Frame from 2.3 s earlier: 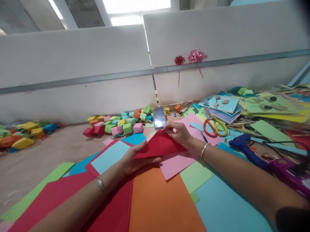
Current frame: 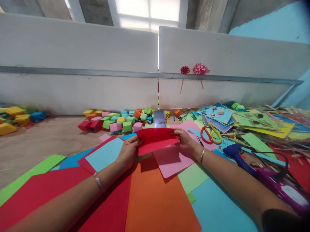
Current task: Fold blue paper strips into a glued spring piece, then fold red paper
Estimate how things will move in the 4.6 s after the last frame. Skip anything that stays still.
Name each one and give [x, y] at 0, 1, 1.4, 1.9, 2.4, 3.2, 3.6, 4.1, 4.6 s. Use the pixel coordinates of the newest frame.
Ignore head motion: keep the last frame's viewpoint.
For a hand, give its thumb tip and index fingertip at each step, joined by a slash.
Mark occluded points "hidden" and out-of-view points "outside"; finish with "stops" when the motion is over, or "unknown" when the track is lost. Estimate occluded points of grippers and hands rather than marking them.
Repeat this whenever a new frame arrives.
small red paper sheet: [157, 139] [155, 137] [156, 140] [158, 145] [158, 149] [158, 154] [158, 155] [159, 154] [161, 153]
left hand: [146, 139]/[148, 136] [146, 139]/[143, 139] [144, 138]/[145, 138] [146, 141]/[148, 139] [147, 143]/[149, 142] [150, 149]/[152, 152] [149, 150]/[152, 154] [150, 152]/[161, 153] [158, 144]/[158, 149]
right hand: [167, 130]/[165, 132] [165, 132]/[165, 130] [166, 131]/[168, 132] [168, 131]/[170, 135] [170, 138]/[167, 138] [170, 143]/[167, 144] stops

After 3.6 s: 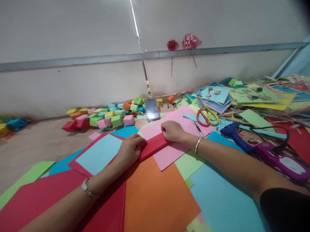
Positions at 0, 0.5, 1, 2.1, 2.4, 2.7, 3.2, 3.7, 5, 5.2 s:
small red paper sheet: [154, 146] [155, 145] [157, 143] [157, 143] [158, 142] [154, 144] [160, 137] [157, 130] [161, 156] [161, 155]
left hand: [143, 142]/[147, 145] [144, 145]/[156, 143] [153, 135]/[153, 139] [162, 148]/[153, 143] [157, 145]/[151, 147] [158, 162]/[161, 160] [155, 137]/[156, 131] [143, 126]/[146, 125] unknown
right hand: [165, 133]/[162, 134] [165, 132]/[163, 132] [165, 131]/[163, 132] [165, 131]/[163, 132] [165, 132]/[163, 132] [165, 132]/[165, 132] [165, 126]/[165, 127] [168, 118]/[165, 119] [181, 151]/[180, 155] [181, 153]/[181, 157]

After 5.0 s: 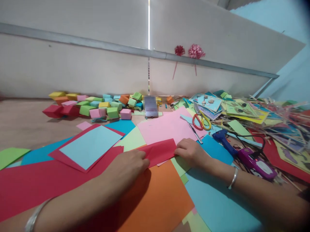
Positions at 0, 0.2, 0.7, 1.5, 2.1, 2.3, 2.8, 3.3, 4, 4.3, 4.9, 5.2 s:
right hand: [177, 150]/[176, 154] [177, 151]/[176, 155] [176, 153]/[180, 160] [168, 162]/[163, 158] [166, 157]/[158, 146] [166, 158]/[159, 147] [167, 155]/[159, 145] [170, 153]/[162, 141] [166, 154]/[163, 150] [167, 154]/[162, 149] [168, 156]/[161, 148] [169, 157]/[162, 151]

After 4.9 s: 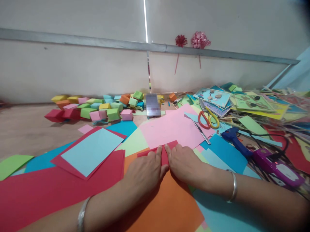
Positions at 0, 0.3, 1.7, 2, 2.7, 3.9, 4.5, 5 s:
small red paper sheet: [163, 155] [161, 155] [162, 154] [163, 158] [165, 133] [158, 141] [159, 144] [162, 129]
left hand: [163, 163]/[161, 158] [162, 165]/[155, 150] [160, 172]/[155, 152] [160, 169]/[159, 151] [160, 159]/[161, 156] [151, 142]/[153, 136] [152, 144]/[155, 138] [155, 141]/[149, 129]

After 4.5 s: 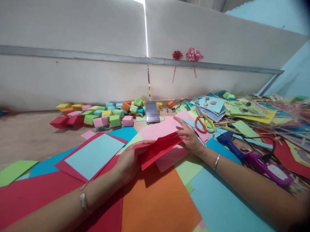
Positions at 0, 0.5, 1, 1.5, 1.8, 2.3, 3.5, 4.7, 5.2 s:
small red paper sheet: [159, 148] [161, 133] [160, 139] [163, 146] [162, 147] [165, 152] [160, 156] [160, 161] [163, 156]
left hand: [152, 147]/[155, 142] [155, 144]/[149, 133] [151, 142]/[150, 140] [150, 141]/[150, 142] [150, 142]/[150, 143] [150, 146]/[152, 146] [143, 151]/[152, 153] [158, 155]/[160, 156] [157, 156]/[160, 153]
right hand: [170, 142]/[170, 140] [173, 135]/[175, 137] [173, 133]/[174, 121] [174, 132]/[174, 132] [175, 132]/[174, 133] [175, 137]/[173, 138] [170, 142]/[167, 141] [164, 154]/[164, 157] [167, 163]/[171, 166]

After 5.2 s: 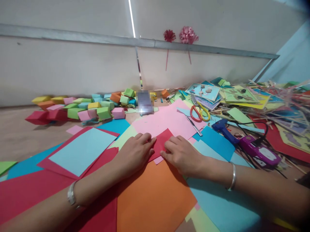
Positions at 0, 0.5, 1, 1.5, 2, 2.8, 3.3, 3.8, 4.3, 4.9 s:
small red paper sheet: [157, 146] [159, 146] [158, 146] [156, 148] [158, 146] [156, 147] [158, 147] [157, 146] [152, 148] [148, 132]
left hand: [152, 147]/[154, 144] [152, 148]/[154, 144] [152, 148]/[154, 144] [152, 144]/[161, 142] [153, 147]/[161, 144] [152, 144]/[162, 143] [150, 145]/[162, 143] [147, 142]/[162, 136] [148, 136]/[148, 124] [134, 131]/[143, 124]
right hand: [162, 153]/[166, 156] [175, 146]/[176, 150] [169, 154]/[165, 151] [169, 154]/[167, 153] [157, 166]/[157, 169] [164, 160]/[161, 163] [163, 162]/[161, 163] [182, 133]/[179, 136] [166, 142]/[163, 135] [163, 125]/[161, 123]

